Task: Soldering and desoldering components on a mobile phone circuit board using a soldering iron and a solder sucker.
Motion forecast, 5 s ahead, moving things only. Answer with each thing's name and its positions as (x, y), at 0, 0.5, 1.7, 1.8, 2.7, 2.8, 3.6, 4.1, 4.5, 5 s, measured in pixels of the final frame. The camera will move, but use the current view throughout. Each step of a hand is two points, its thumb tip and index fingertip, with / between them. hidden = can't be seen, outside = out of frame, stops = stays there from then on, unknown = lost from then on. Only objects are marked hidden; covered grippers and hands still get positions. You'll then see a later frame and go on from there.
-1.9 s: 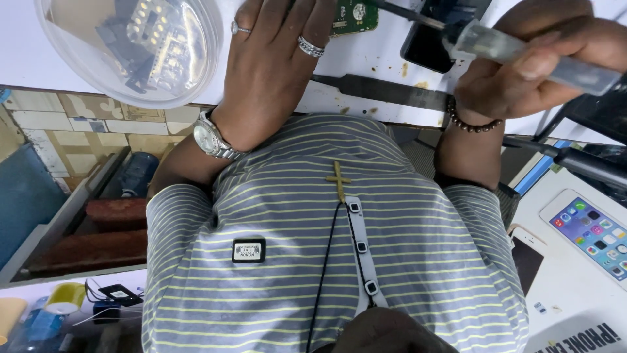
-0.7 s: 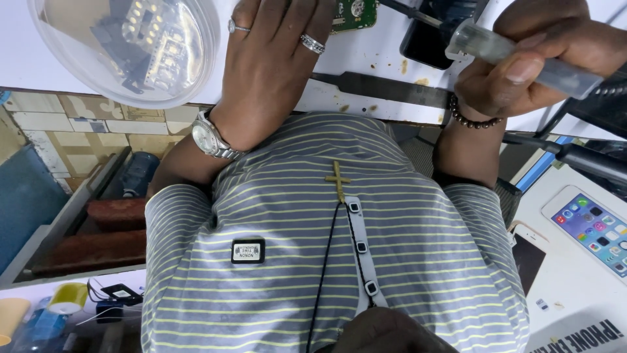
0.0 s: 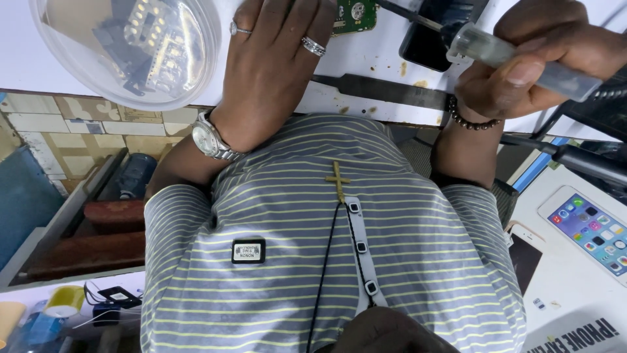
soldering iron with clear handle: (476, 44) (504, 42) (473, 57) (461, 57) (383, 103) (383, 103) (382, 103) (406, 92) stops
green phone circuit board: (350, 16) (345, 10) outside outside outside outside outside outside outside outside
left hand: (301, 19)/(331, 1) (311, 13)/outside (309, 23)/outside (308, 23)/outside (310, 21)/outside (310, 19)/outside (308, 20)/outside (308, 20)/outside (309, 21)/outside (310, 20)/outside
right hand: (525, 66)/(521, 49) (570, 67)/(558, 62) (476, 107)/(501, 94) (454, 105)/(479, 90) (390, 146)/(406, 125) (389, 143)/(408, 126) (391, 145)/(406, 123) (419, 130)/(432, 115) stops

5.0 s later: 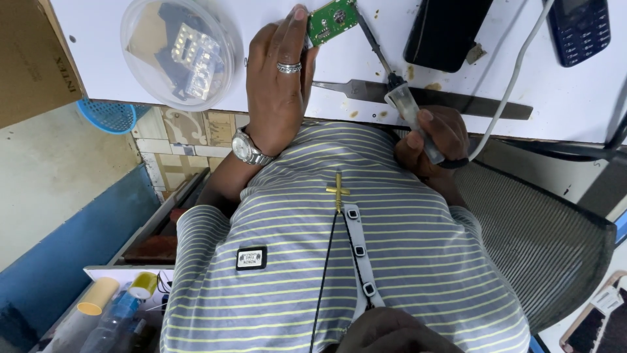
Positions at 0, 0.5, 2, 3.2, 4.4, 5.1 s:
soldering iron with clear handle: (401, 97) (403, 96) (401, 101) (409, 96) (385, 105) (411, 94)
right hand: (417, 133)/(428, 118) (419, 132)/(429, 117) (416, 133)/(427, 122) (425, 131)/(432, 119) (400, 142)/(411, 123) (432, 130)/(439, 114)

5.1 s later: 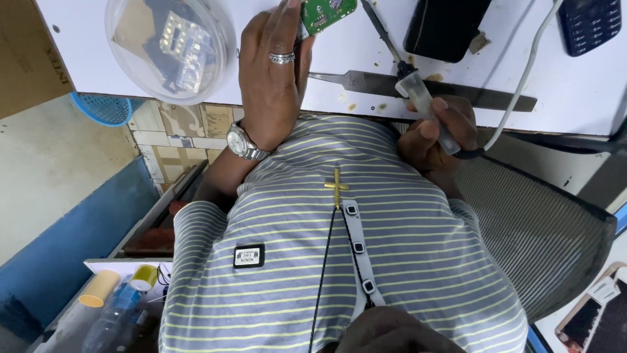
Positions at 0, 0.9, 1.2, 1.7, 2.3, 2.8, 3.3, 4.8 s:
soldering iron with clear handle: (412, 86) (410, 85) (442, 82) (416, 80) (414, 81) (414, 85) (423, 74) (422, 82)
right hand: (434, 124)/(441, 107) (429, 122)/(437, 107) (473, 118)/(479, 104) (445, 116)/(453, 104) (441, 119)/(445, 106) (441, 122)/(448, 109) (445, 111)/(449, 101) (451, 121)/(454, 109)

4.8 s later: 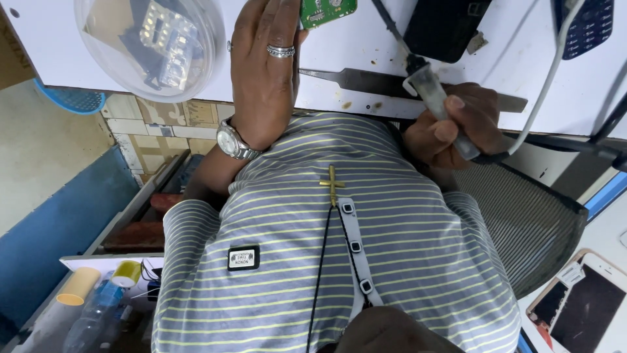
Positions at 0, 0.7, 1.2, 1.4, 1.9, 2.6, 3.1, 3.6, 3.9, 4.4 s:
soldering iron with clear handle: (424, 81) (423, 77) (483, 87) (479, 78) (436, 62) (436, 68) (431, 66) (441, 79) (429, 75) (432, 80)
green phone circuit board: (326, 10) (328, 8) (333, 32) (333, 43) (333, 46) stops
left hand: (297, 25)/outside (299, 23)/outside (286, 36)/(317, 9) (300, 41)/(320, 16) (311, 45)/(319, 23) (313, 44)/(320, 23) (315, 45)/(322, 24) stops
right hand: (452, 123)/(455, 110) (450, 121)/(456, 107) (528, 134)/(531, 116) (547, 126)/(543, 98) (494, 76)/(496, 59) (495, 92)/(493, 67) (488, 89)/(491, 67) (493, 99)/(502, 88) (479, 97)/(487, 83) (487, 101)/(494, 92)

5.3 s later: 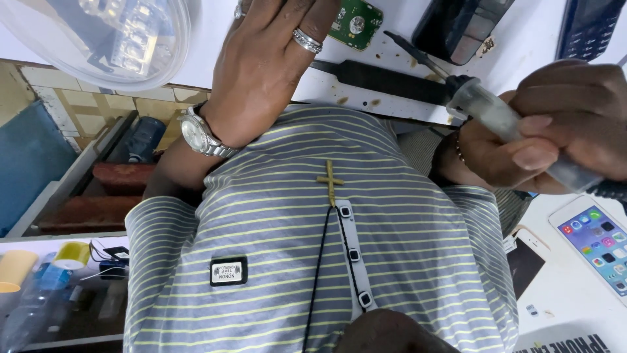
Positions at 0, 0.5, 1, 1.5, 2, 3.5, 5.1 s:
soldering iron with clear handle: (476, 100) (466, 91) (475, 96) (471, 102) (481, 94) outside (524, 10)
green phone circuit board: (350, 22) (350, 21) (350, 21) (351, 22) (347, 24) (342, 11) (342, 11)
left hand: (314, 16)/outside (323, 20)/outside (318, 18)/outside (320, 21)/outside (305, 17)/outside outside outside
right hand: (550, 152)/(549, 120) (522, 131)/(530, 114) (533, 141)/(536, 118) (524, 151)/(528, 129) (552, 164)/(603, 138) (429, 61)/(457, 28) outside/(608, 32)

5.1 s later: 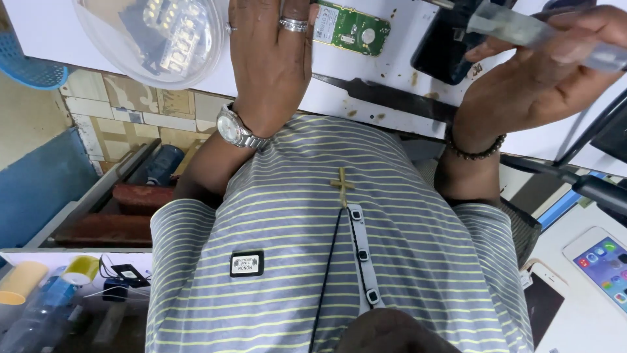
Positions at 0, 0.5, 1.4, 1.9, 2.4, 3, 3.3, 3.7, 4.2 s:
soldering iron with clear handle: (492, 20) (488, 61) (469, 93) (458, 83) (465, 85) (461, 85) (456, 85) (466, 88) (464, 88)
green phone circuit board: (351, 28) (348, 30) (347, 40) (349, 42) stops
left hand: (309, 4)/outside (310, 40)/(302, 15) (310, 52)/(308, 27) (312, 50)/(307, 25) (312, 51)/(307, 30) (313, 51)/(306, 33) (311, 52)/(308, 28) (314, 52)/(307, 35) (316, 54)/(302, 38)
right hand: (577, 54)/(560, 35) (584, 93)/(551, 75) (534, 117)/(544, 124) (536, 108)/(520, 92) (548, 118)/(567, 98) (547, 115)/(525, 101) (536, 112)/(531, 93) (551, 119)/(545, 106) (540, 108)/(529, 109)

